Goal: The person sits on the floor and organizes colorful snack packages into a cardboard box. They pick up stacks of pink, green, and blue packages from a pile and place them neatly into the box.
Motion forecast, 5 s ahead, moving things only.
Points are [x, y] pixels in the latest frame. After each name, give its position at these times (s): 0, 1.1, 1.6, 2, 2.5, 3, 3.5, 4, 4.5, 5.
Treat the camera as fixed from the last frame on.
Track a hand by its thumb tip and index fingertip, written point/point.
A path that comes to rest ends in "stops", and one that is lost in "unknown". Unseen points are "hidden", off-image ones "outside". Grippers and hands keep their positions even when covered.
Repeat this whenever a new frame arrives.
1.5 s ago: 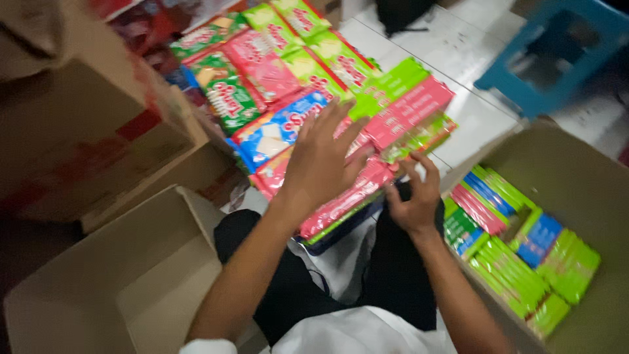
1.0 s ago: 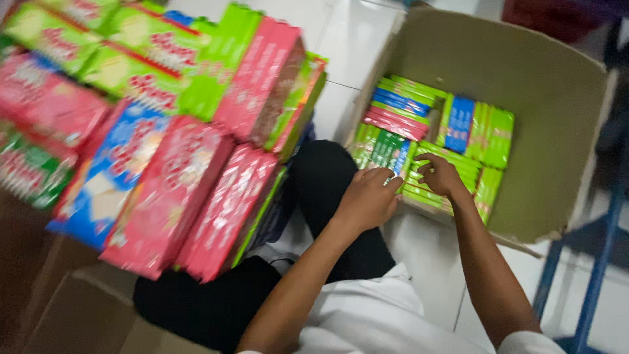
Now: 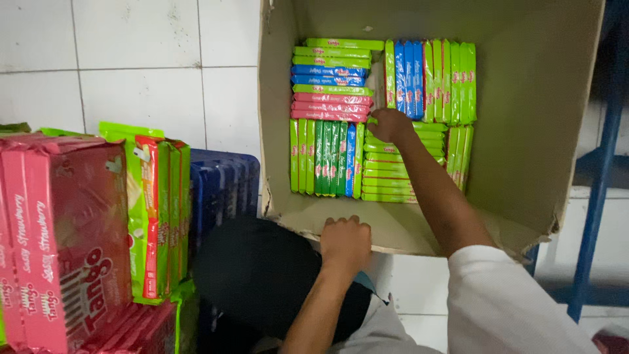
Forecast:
blue Tango wafer pack: [350, 159] [350, 159] [350, 159] [350, 159] [346, 161] [348, 165] [355, 170] outside hidden outside
left hand: [370, 245]/[360, 235] [365, 239]/[359, 233] [362, 238]/[359, 236] [363, 238]/[360, 239] [366, 236]/[361, 236] [363, 239]/[361, 239] [388, 258]/[367, 219] outside unknown
right hand: [368, 125]/[371, 117] [353, 132]/[355, 122] [345, 136]/[350, 125] [344, 137]/[352, 128] [350, 139]/[353, 123] [347, 135]/[356, 133] [363, 158]/[369, 120] outside unknown

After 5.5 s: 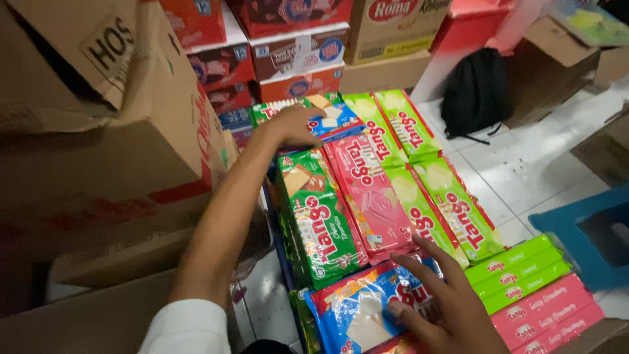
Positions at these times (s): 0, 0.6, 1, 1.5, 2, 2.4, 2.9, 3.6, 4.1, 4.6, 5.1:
blue Tango wafer pack: [324, 121] [323, 130] [298, 137] stops
lime green Tango wafer pack: outside outside outside outside outside outside outside outside outside outside [310, 92]
left hand: [320, 147]/[326, 117] [304, 142]/[312, 124] [367, 167]/[373, 150] outside outside outside outside outside outside outside/[442, 266] [301, 127]/[300, 75]
right hand: [394, 309]/[395, 260] [394, 299]/[393, 257] [489, 330]/[507, 305] outside outside outside outside outside outside outside [473, 301]/[469, 274]

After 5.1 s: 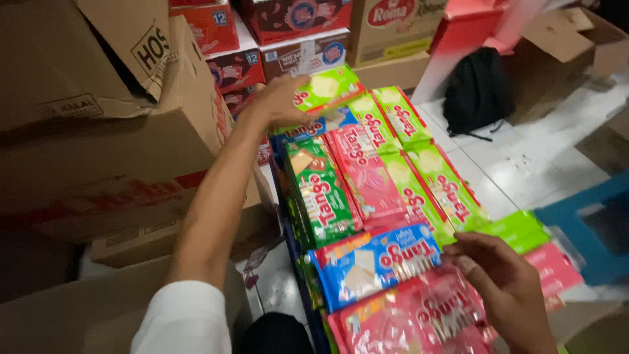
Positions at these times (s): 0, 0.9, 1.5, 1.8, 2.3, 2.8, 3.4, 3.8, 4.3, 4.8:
lime green Tango wafer pack: [319, 91] [318, 114] stops
left hand: [312, 122]/[310, 78] [306, 131]/[294, 119] [459, 221]/[476, 187] outside outside outside outside outside outside outside/[528, 268]
right hand: [461, 262]/[459, 241] [460, 258]/[456, 238] outside/[597, 341] outside outside outside outside outside outside outside/[626, 328]

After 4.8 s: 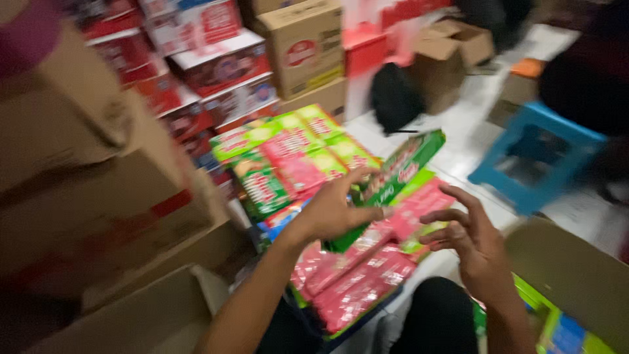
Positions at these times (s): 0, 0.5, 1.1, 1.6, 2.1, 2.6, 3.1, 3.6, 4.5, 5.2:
dark green Tango wafer pack: [391, 184] [244, 115] [252, 133] [234, 133] stops
stack of three dark green wafer packs: [479, 319] [479, 319] [479, 319] [479, 319] [479, 319] [479, 319] [479, 319] [479, 319] [472, 322] [558, 307]
left hand: [388, 213]/[382, 175] [246, 139]/[242, 113] [253, 146]/[255, 128] [253, 140]/[259, 123] [389, 250]/[414, 225] outside outside outside outside [529, 349]/[529, 333]
right hand: [451, 224]/[441, 191] [343, 209]/[342, 192] [344, 207]/[340, 192] [359, 210]/[360, 195] [460, 247]/[460, 236] outside outside outside [444, 332]/[451, 320] [504, 326]/[515, 311]

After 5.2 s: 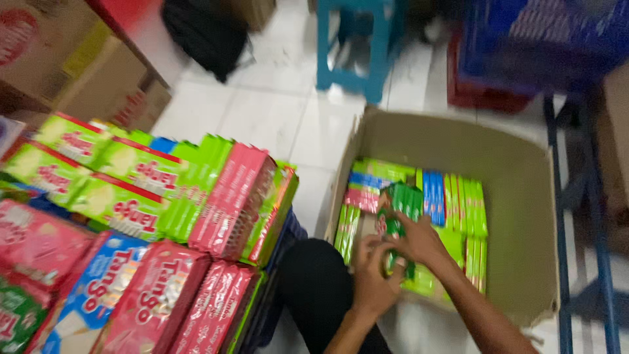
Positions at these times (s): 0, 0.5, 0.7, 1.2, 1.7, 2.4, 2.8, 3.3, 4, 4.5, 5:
stack of three dark green wafer packs: [401, 224] [333, 331] outside outside outside outside outside outside stops
left hand: [400, 262]/[395, 248] [350, 283]/[325, 228] [266, 329]/[228, 233] outside outside outside outside [25, 233]/[15, 213] [386, 315]/[384, 297] [378, 314]/[379, 308] [378, 307]/[378, 304]
right hand: [384, 237]/[390, 215] [351, 281]/[354, 211] [329, 286]/[344, 183] [122, 251]/[102, 210] [121, 262]/[98, 230] [115, 261]/[100, 234] [99, 263]/[84, 235] [186, 253]/[180, 226] [389, 246]/[388, 239] [410, 272]/[416, 266] [342, 250]/[341, 236]

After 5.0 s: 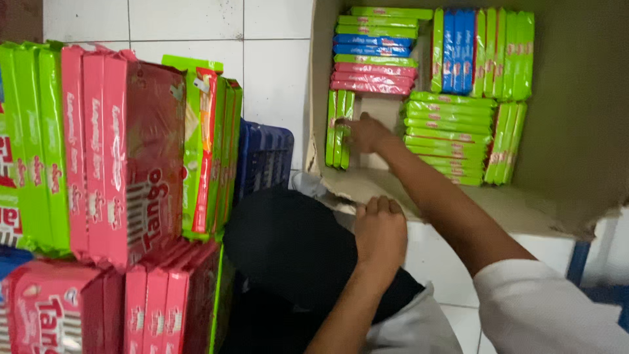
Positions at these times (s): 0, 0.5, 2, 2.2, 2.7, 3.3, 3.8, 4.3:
stack of three lime green wafer packs: [339, 129] [342, 124] hidden outside outside outside outside outside
left hand: [393, 213]/[393, 209] [397, 220]/[399, 213] outside/[75, 329] outside outside outside outside outside
right hand: [342, 141]/[338, 122] [330, 142]/[333, 120] outside/[318, 290] outside/[97, 323] [150, 285]/[125, 199] [136, 164]/[142, 114] [182, 115]/[187, 98] [191, 109]/[198, 92]

